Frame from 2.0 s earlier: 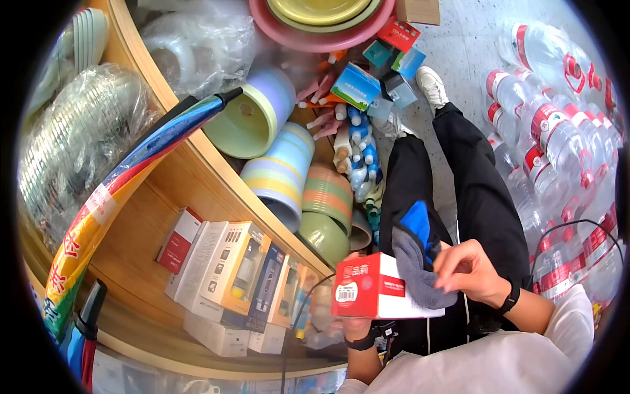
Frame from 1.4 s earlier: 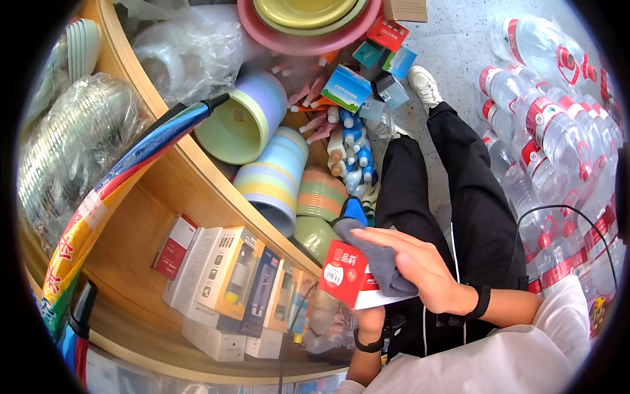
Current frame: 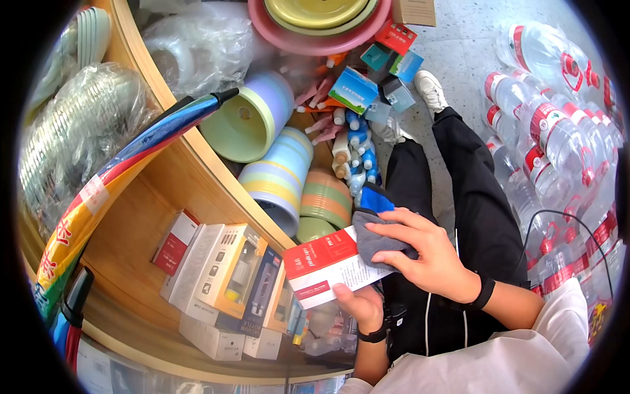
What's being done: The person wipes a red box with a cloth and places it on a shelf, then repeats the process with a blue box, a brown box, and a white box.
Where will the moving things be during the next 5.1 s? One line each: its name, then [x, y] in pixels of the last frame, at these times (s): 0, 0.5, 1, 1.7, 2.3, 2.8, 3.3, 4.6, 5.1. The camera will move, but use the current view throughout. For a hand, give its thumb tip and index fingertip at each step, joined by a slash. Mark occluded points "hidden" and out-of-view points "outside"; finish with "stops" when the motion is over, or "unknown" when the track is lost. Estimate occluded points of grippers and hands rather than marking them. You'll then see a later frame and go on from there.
gray and blue cloth: [376, 232] [405, 229] [393, 230] [376, 240] [361, 238] [192, 256] [141, 258] [125, 279] [127, 278]
red and white box: [330, 266] [348, 277] [336, 280] [349, 276] [316, 274] [179, 295] [143, 289] [138, 301] [140, 301]
left hand: [333, 284]/[324, 250] [371, 304]/[335, 275] [364, 310]/[328, 275] [373, 291]/[335, 264] [336, 280]/[291, 271] [231, 318]/[208, 282] [268, 295]/[255, 276] [292, 315]/[281, 301] [294, 316]/[282, 302]
right hand: [379, 254]/[376, 225] [391, 192]/[370, 216] [380, 198]/[369, 211] [353, 252]/[347, 242] [372, 274]/[346, 228] [216, 268]/[173, 245] [171, 271]/[139, 257] [146, 278]/[134, 277] [147, 277]/[134, 277]

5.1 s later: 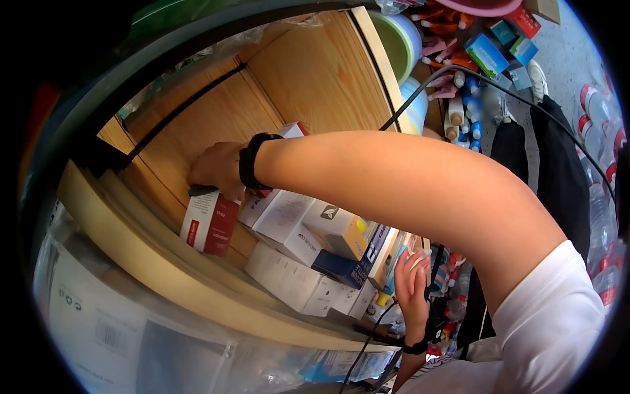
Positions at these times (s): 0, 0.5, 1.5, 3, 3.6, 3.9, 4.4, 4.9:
gray and blue cloth: [202, 189] [230, 131] [301, 98] [557, 94] [586, 121] [585, 106] stops
red and white box: [211, 223] [231, 166] [248, 142] [267, 131] stops
blue and green box: [486, 55] [486, 55] [486, 55] [486, 55] [486, 53] [506, 55] [521, 68] [533, 73]
left hand: [420, 267]/[405, 248] [432, 255]/[420, 235] [422, 252]/[413, 235] [505, 98]/[493, 100] [503, 55]/[472, 63] [522, 67]/[492, 58] [537, 85]/[509, 72] [548, 88]/[520, 77]
right hand: [234, 190]/[211, 189] [258, 144]/[224, 135] [280, 126]/[255, 110] [566, 104]/[558, 80] [585, 117]/[583, 104] [584, 105]/[581, 91] stops

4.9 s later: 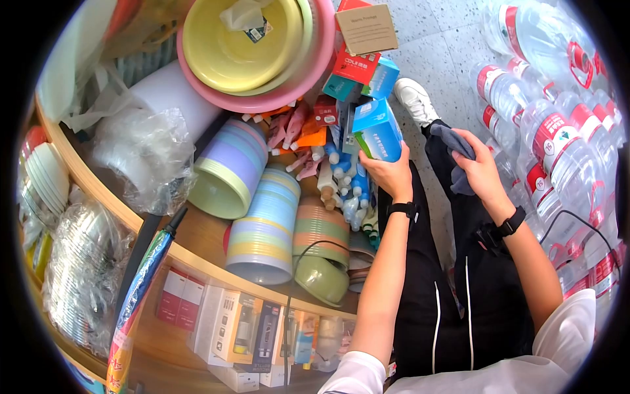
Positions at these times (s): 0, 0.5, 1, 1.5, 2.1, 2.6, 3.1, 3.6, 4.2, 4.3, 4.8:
gray and blue cloth: [456, 151] [455, 148] [457, 144] [458, 140] [451, 130] [447, 132] [445, 113] [436, 152] [325, 259] [340, 239] [349, 275]
red and white box: [326, 110] [326, 110] [326, 110] [326, 110] [326, 110] [326, 110] [326, 108] [325, 128] [346, 281] [345, 289] [352, 323]
blue and green box: [378, 130] [378, 126] [400, 99] [390, 85] [387, 85] [384, 90] stops
left hand: [402, 139]/[360, 147] [402, 130]/[360, 139] [416, 113]/[374, 98] [397, 99]/[369, 77] [398, 97]/[362, 81] [337, 120]/[312, 117] [338, 108]/[313, 106] [340, 139]/[313, 137] [360, 305]/[318, 289] [359, 316]/[317, 300] [365, 343]/[322, 328]

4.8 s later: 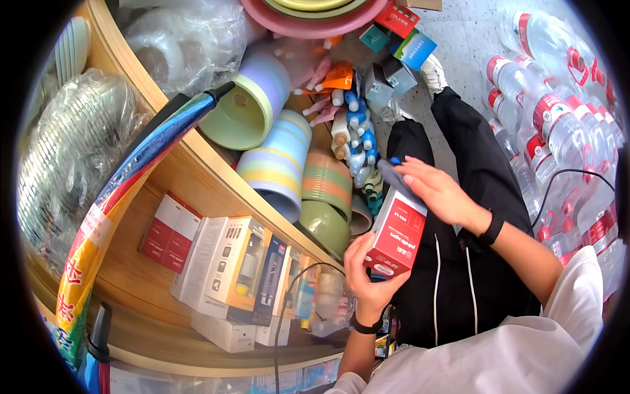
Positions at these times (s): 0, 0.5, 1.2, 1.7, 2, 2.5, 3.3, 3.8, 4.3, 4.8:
gray and blue cloth: [396, 177] [391, 216] [373, 263] [379, 265] [385, 227] [391, 217] [402, 220] [356, 282] [416, 227] [304, 264]
red and white box: [397, 231] [399, 259] [401, 243] [399, 246] [399, 266] [393, 267] [376, 271] [389, 258] [351, 293] [263, 290]
left hand: [406, 261]/[367, 235] [400, 287]/[393, 264] [398, 298]/[399, 286] [396, 299]/[409, 292] [392, 297]/[407, 292] [391, 311]/[409, 315] [386, 305]/[364, 302] [390, 308]/[394, 305] [366, 321]/[321, 320] [289, 313]/[232, 312]
right hand: [409, 181]/[397, 170] [404, 218]/[397, 217] [401, 277]/[388, 271] [416, 274]/[392, 274] [408, 244]/[390, 233] [393, 208]/[375, 215] [405, 231]/[393, 214] [380, 296]/[370, 282] [417, 196]/[415, 221] [306, 266]/[252, 239]

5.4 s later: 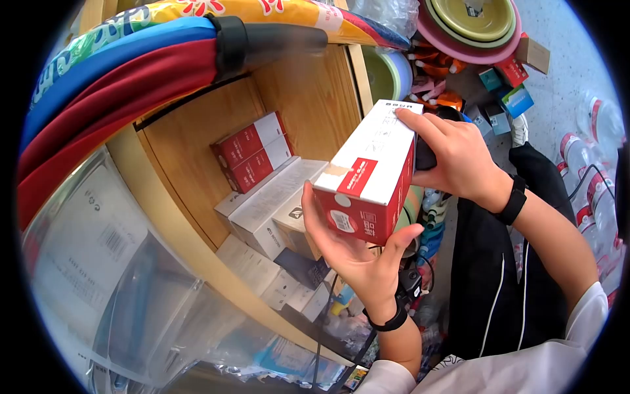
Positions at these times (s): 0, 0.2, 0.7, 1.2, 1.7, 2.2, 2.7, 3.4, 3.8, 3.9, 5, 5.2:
gray and blue cloth: [426, 150] [395, 135] [344, 90] [353, 98] [323, 142] [317, 133] [337, 102] [311, 103] [311, 109] [312, 107] [307, 115] [349, 110]
red and white box: [371, 169] [334, 156] [267, 168] [276, 168] [272, 163] [277, 145] [251, 116] [236, 116] [231, 129] [224, 134] [239, 118] [239, 118]
left hand: [419, 217]/[303, 185] [385, 216]/[305, 202] [307, 238]/[266, 219] [272, 235]/[264, 207] [309, 228]/[263, 210] [301, 225]/[271, 205] [304, 225]/[275, 204] unknown
right hand: [406, 170]/[399, 111] [379, 154]/[376, 99] [315, 149]/[295, 121] [320, 153]/[300, 125] [320, 159]/[310, 124] [312, 146]/[314, 117] [287, 108]/[282, 93] [268, 115]/[260, 89] [278, 123]/[258, 101] [277, 123]/[258, 100] [261, 124]/[263, 101] [344, 111]/[345, 99]

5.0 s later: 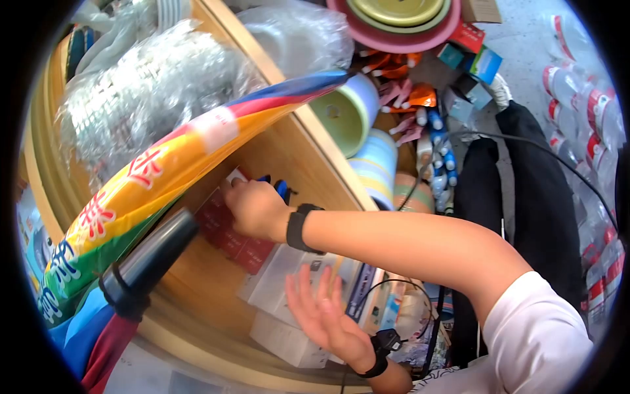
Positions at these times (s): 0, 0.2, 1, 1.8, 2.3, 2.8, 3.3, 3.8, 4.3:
gray and blue cloth: [279, 189] [306, 185] [551, 112] [542, 94] [533, 94] [527, 95] [521, 95] [525, 80] [531, 75]
teal box: [451, 56] [451, 56] [451, 56] [452, 59] [449, 72] [450, 72] [450, 69] hidden hidden
left hand: [321, 298]/[288, 273] [329, 292]/[302, 270] [459, 90]/[442, 88] [459, 63]/[445, 51] [458, 81]/[440, 78] [457, 80]/[441, 73] [458, 78]/[438, 68] [495, 16]/outside [501, 19]/outside
right hand: [238, 215]/[232, 192] [300, 191]/[299, 174] [555, 119]/[549, 100] [545, 94]/[542, 89] [536, 92]/[532, 90] [530, 93]/[528, 92] [523, 94]/[521, 92] [526, 79]/[523, 76] [533, 75]/[530, 72]

